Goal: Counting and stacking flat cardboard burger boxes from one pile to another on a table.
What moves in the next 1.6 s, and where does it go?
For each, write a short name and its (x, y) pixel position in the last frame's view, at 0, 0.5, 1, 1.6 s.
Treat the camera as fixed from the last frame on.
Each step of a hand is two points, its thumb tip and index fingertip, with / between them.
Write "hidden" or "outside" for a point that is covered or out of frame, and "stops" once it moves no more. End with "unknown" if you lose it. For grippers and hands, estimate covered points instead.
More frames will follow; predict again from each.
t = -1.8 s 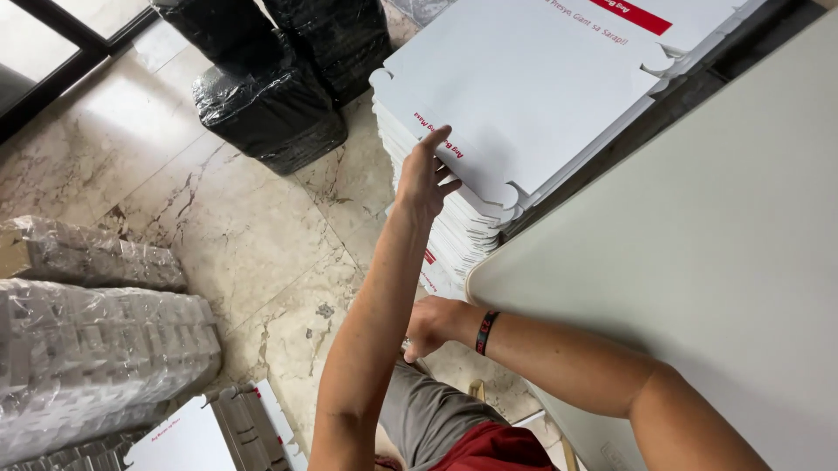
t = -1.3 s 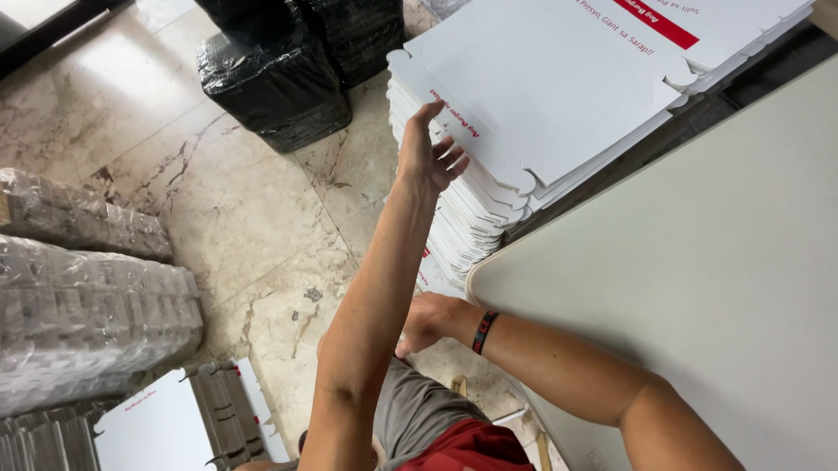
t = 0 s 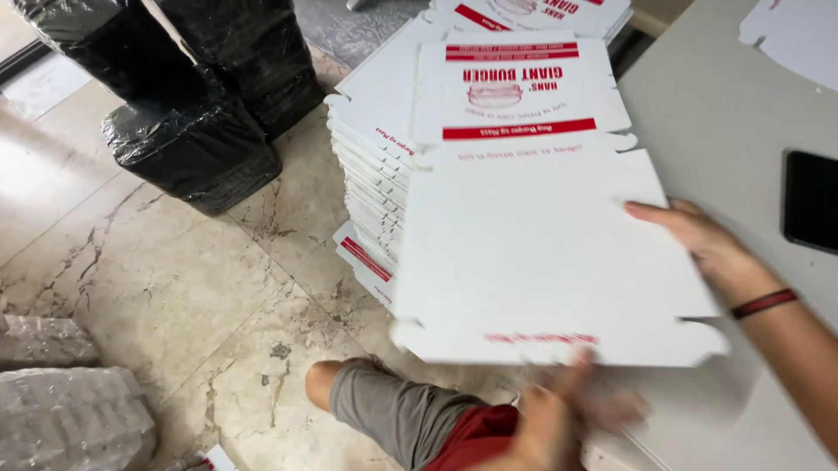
bundle of flat white burger boxes: (530, 203) (616, 245) (607, 246) (593, 269)
black smartphone: (813, 201) (813, 201) (813, 201) (816, 179)
left hand: (591, 349)/(614, 375) (478, 256)/(444, 255) (470, 216)/(460, 241) (418, 172)/(394, 196)
right hand: (629, 212)/(620, 218) (709, 172)/(727, 190) (701, 186)/(722, 241) (735, 189)/(789, 171)

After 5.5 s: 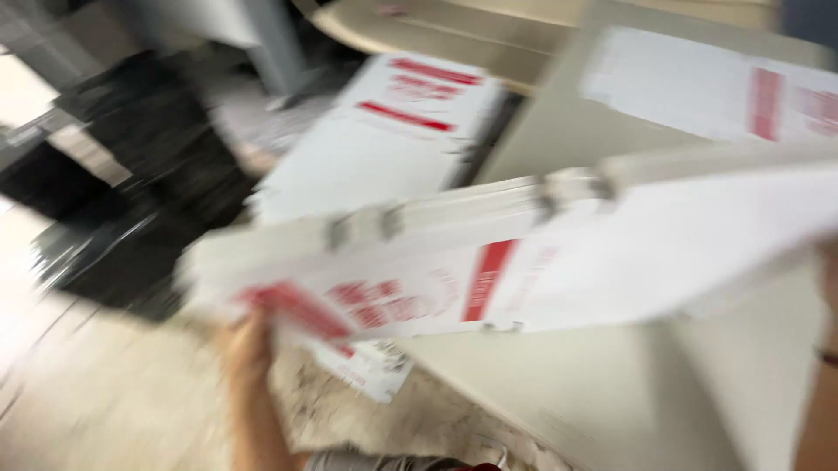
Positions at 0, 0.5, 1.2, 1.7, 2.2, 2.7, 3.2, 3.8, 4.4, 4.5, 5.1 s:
bundle of flat white burger boxes: (537, 255) (411, 299) outside outside outside outside outside outside outside outside outside
left hand: (259, 277)/(256, 285) (280, 348)/(273, 376) outside outside outside outside outside outside outside outside outside

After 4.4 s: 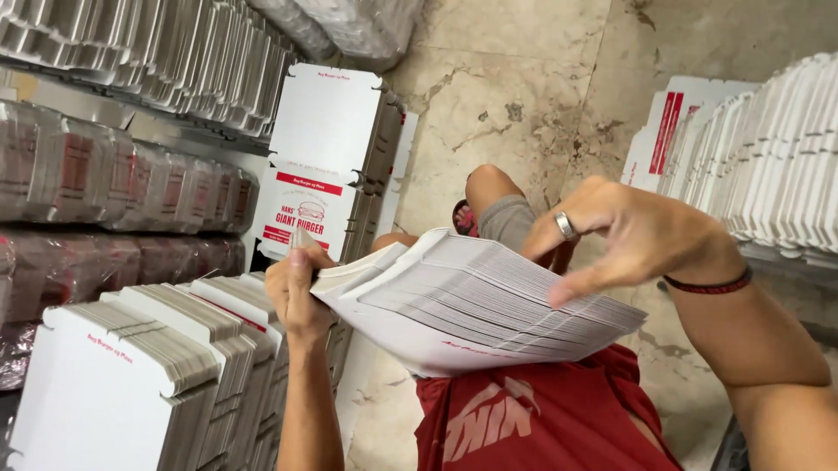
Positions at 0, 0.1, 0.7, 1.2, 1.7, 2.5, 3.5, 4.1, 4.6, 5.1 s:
bundle of flat white burger boxes: (458, 304) (460, 311) (456, 320) (450, 315) (443, 321) (444, 322) (429, 287) (446, 294) (439, 297) (442, 302)
left hand: (295, 256)/(339, 277) (296, 260)/(339, 288) (287, 282)/(335, 304) (293, 281)/(340, 302) (279, 293)/(330, 313) (280, 291)/(332, 313) (308, 206)/(335, 236) (300, 233)/(328, 267) (286, 263)/(325, 293) (294, 265)/(333, 293)
right hand: (551, 308)/(513, 281) (546, 302)/(529, 281) (536, 288)/(523, 288) (527, 228)/(504, 222) (522, 313)/(483, 259) (528, 274)/(501, 248) (489, 209)/(471, 169) (502, 238)/(475, 199) (502, 239)/(476, 205) (499, 279)/(469, 231)

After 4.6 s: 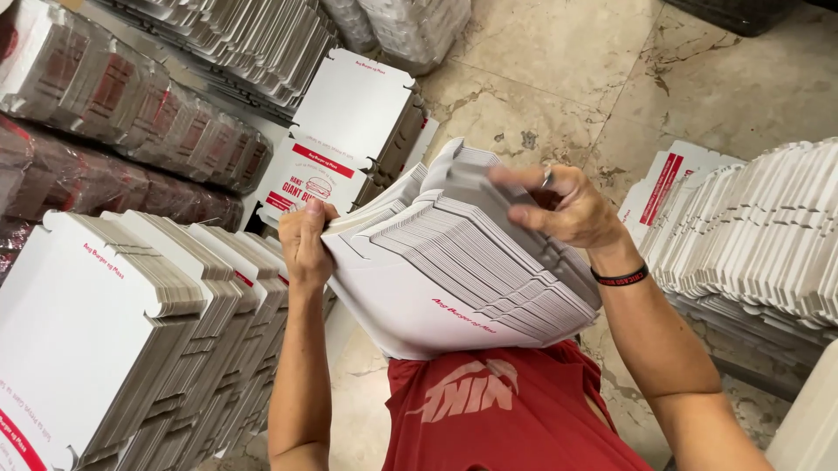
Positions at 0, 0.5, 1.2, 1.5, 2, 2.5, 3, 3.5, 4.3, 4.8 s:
left hand: (314, 202)/(340, 240) (323, 203)/(349, 241) (324, 202)/(353, 238) (324, 202)/(354, 233) (325, 202)/(353, 238) (327, 201)/(347, 237) (331, 192)/(336, 239) stops
right hand: (512, 221)/(496, 185) (507, 246)/(488, 201) (513, 226)/(502, 201) (512, 226)/(489, 205) (505, 253)/(487, 205) (504, 205)/(478, 193) (501, 247)/(477, 192) (492, 228)/(480, 190) (494, 247)/(476, 199) (486, 204)/(486, 188)

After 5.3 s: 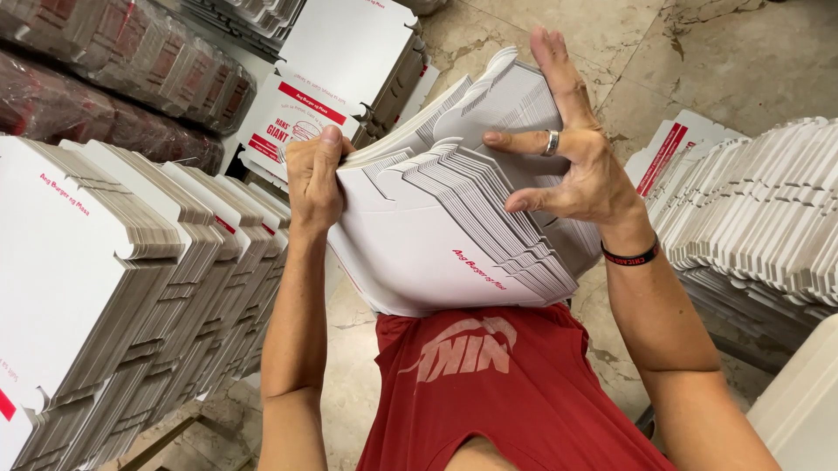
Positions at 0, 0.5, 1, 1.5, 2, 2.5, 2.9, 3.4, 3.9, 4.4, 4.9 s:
left hand: (331, 130)/(342, 183) (333, 130)/(351, 180) (334, 132)/(354, 181) (337, 130)/(358, 178) (340, 128)/(357, 178) (342, 129)/(353, 182) (345, 128)/(362, 176) (346, 128)/(359, 178) (346, 127)/(365, 175) (352, 125)/(368, 174) (459, 53)/(440, 107)
right hand: (500, 206)/(487, 140) (499, 196)/(491, 142) (495, 159)/(481, 149) (496, 210)/(489, 149) (494, 175)/(473, 158) (487, 206)/(478, 157) (488, 182)/(472, 169) (484, 213)/(478, 157) (487, 187)/(504, 141) (483, 216)/(473, 166) (547, 142)/(560, 122)

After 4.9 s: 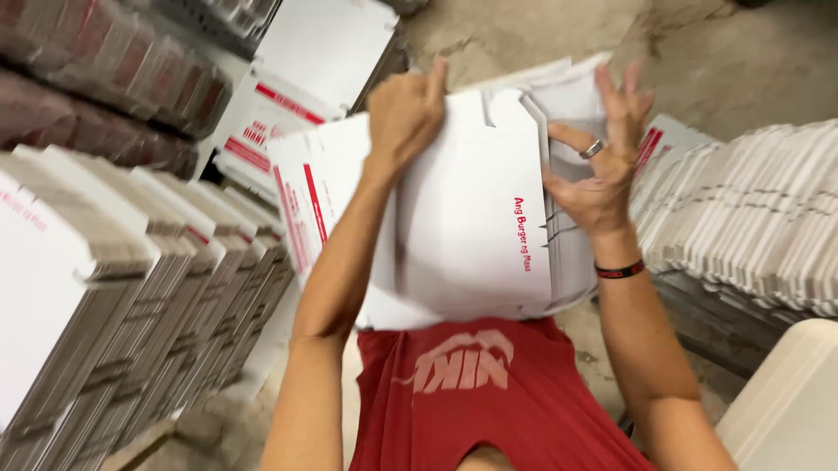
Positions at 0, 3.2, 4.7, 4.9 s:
bundle of flat white burger boxes: (439, 209) (406, 189) (458, 251) (465, 273)
left hand: (441, 63)/(422, 116) (306, 127)/(327, 132) (231, 277)/(226, 276) (236, 281)/(233, 252)
right hand: (530, 153)/(543, 134) outside (814, 250)/(783, 208) (777, 246)/(751, 215)

